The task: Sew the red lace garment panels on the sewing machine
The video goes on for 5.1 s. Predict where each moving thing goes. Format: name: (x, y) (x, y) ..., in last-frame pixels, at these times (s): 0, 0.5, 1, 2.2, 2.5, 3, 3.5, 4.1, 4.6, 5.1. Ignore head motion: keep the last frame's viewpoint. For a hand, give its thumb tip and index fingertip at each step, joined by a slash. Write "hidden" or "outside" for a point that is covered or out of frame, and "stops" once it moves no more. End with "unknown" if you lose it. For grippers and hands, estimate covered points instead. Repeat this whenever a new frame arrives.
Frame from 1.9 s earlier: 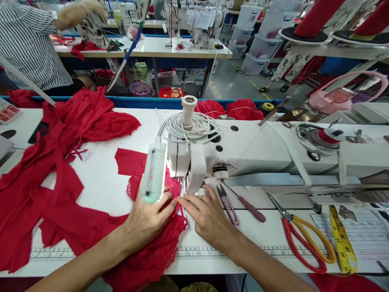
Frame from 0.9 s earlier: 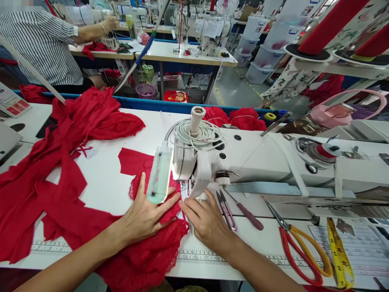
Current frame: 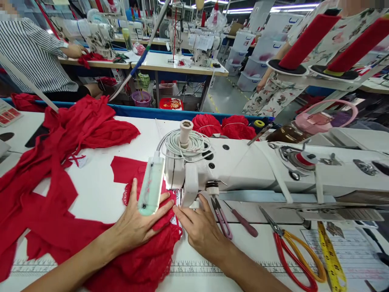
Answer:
red lace bra garment piece: (141, 230) (140, 226) (139, 221) (145, 182) (144, 219) (145, 220) (141, 218) (138, 213) (138, 215) (135, 218)
left hand: (160, 218)/(173, 201) (159, 213)/(171, 204) (160, 208)/(171, 199) unknown
right hand: (190, 215)/(172, 205) (191, 212)/(172, 200) (189, 206)/(171, 197) (176, 197)/(171, 190) (185, 201)/(173, 196) (183, 201)/(175, 198) (184, 200)/(175, 196) (188, 204)/(171, 192) (194, 210)/(171, 192) (194, 209)/(171, 192)

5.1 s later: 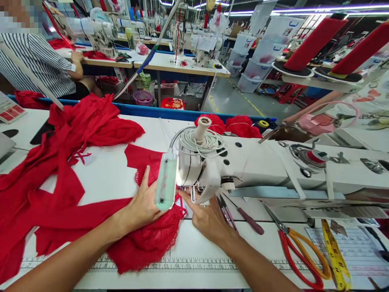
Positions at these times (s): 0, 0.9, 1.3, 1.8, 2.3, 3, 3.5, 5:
red lace bra garment piece: (143, 215) (145, 216) (145, 213) (143, 210) (145, 202) (145, 196) (148, 195) (142, 198)
right hand: (200, 207)/(177, 190) (198, 207)/(179, 190) (200, 206)/(180, 192) (191, 205)/(179, 204) (185, 209)/(177, 206) (184, 210)/(178, 200) (188, 210)/(181, 203) (186, 213)/(181, 212)

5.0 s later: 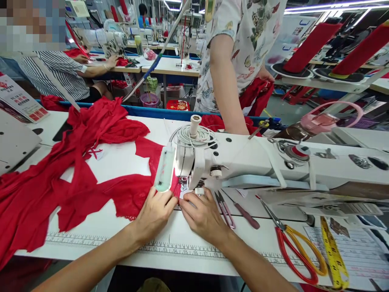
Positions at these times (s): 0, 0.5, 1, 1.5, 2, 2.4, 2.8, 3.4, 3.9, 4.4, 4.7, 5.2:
left hand: (170, 199)/(176, 204) (174, 199)/(175, 203) (169, 209)/(175, 201) (167, 217)/(167, 201) (168, 211)/(169, 199) (169, 185)/(171, 191) (168, 195)/(174, 199) (171, 186)/(174, 185) (175, 192)/(177, 194) (168, 184)/(169, 189) (172, 191)/(174, 192) (172, 193)/(174, 195)
right hand: (185, 203)/(180, 203) (183, 199)/(182, 205) (182, 199)/(182, 204) (182, 203)/(178, 204) (180, 204)/(175, 202) (180, 204)/(175, 202) (182, 203)/(176, 201) (183, 203)/(177, 200) (182, 203)/(178, 196) stops

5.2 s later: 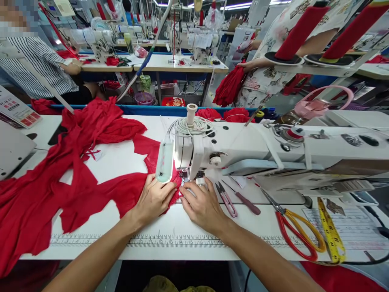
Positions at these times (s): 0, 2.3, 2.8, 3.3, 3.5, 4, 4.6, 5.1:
red lace bra garment piece: (147, 182) (92, 221) (150, 226) (157, 217) (156, 215) (159, 213) (164, 206) (162, 201)
left hand: (173, 187)/(175, 189) (83, 188)/(97, 178) (151, 185)/(160, 181) (157, 231)/(167, 220) (152, 220)/(160, 209) (143, 201)/(146, 202) (158, 206)/(159, 193) (154, 193)/(160, 183)

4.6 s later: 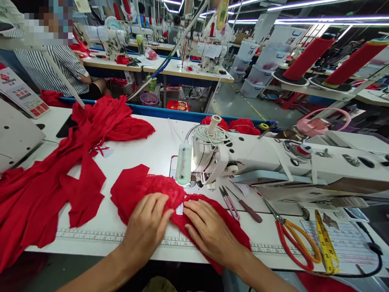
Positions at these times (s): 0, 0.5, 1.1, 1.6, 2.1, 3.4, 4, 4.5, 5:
red lace bra garment piece: (173, 207) (172, 202) (170, 203) (164, 200) (159, 197) (142, 210) (150, 202) stops
left hand: (168, 206)/(169, 194) (164, 194)/(170, 184) (167, 220)/(170, 210) (156, 205)/(161, 196) (136, 227)/(138, 234) (156, 209)/(162, 193) (151, 188)/(153, 189) (157, 192)/(143, 186) (126, 181)/(115, 171)
right hand: (190, 223)/(182, 209) (185, 214)/(179, 202) (182, 197)/(174, 197) (174, 205)/(169, 197) (163, 193)/(157, 191) (163, 175)/(152, 171) (162, 185)/(153, 176) (166, 206)/(165, 192) (167, 221)/(164, 210)

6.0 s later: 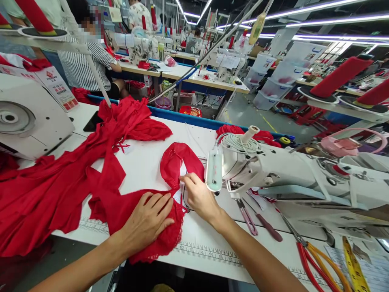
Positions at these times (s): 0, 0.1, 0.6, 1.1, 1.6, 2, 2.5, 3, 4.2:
red lace bra garment piece: (158, 204) (157, 204) (154, 202) (157, 202) (159, 198) (159, 197) (158, 197) (159, 196) (176, 194)
left hand: (172, 215)/(174, 201) (170, 215)/(172, 201) (165, 212)/(168, 196) (166, 211)/(170, 196) (169, 208)/(173, 192) (172, 208)/(172, 193) (171, 208)/(173, 193) (170, 206)/(174, 192) (196, 195)/(195, 186)
right hand: (193, 188)/(179, 179) (192, 185)/(176, 175) (184, 180)/(172, 176) (190, 191)/(176, 191) (184, 189)/(177, 190) (176, 187)/(178, 190) (181, 181)/(180, 186) (192, 195)/(186, 199) unknown

